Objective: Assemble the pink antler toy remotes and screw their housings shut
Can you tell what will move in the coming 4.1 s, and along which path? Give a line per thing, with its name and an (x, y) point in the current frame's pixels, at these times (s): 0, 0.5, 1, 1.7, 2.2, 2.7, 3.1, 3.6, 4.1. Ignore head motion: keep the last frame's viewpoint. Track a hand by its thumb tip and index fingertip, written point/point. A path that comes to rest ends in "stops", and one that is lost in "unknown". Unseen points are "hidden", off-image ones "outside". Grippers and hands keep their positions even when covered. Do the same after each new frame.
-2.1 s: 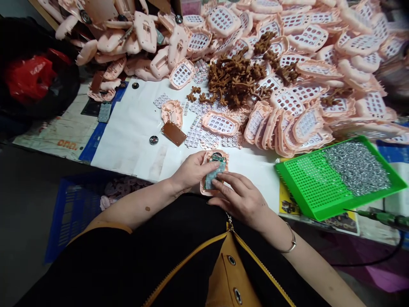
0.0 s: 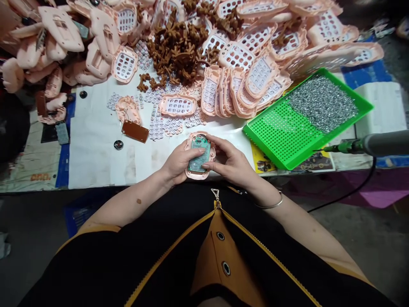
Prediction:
pink toy remote housing shell: (199, 156) (209, 157) (229, 157) (228, 160) (228, 160) (231, 164) stops
green circuit board: (199, 155) (208, 158) (228, 158) (227, 160) (228, 161) (232, 165) stops
grey electric screwdriver: (382, 144) (382, 144) outside outside outside (405, 136) (386, 135) (385, 141) hidden
left hand: (209, 150)/(206, 141) (220, 152)/(221, 141) (241, 156)/(239, 146) (242, 157)/(234, 149) (242, 157)/(234, 149) (248, 163)/(244, 153) stops
right hand: (202, 166)/(204, 136) (227, 166)/(240, 129) (368, 131)/(382, 101) (380, 111)/outside (343, 118)/(361, 92) (359, 162)/(367, 106) (310, 158)/(328, 111) (303, 161)/(319, 118) unknown

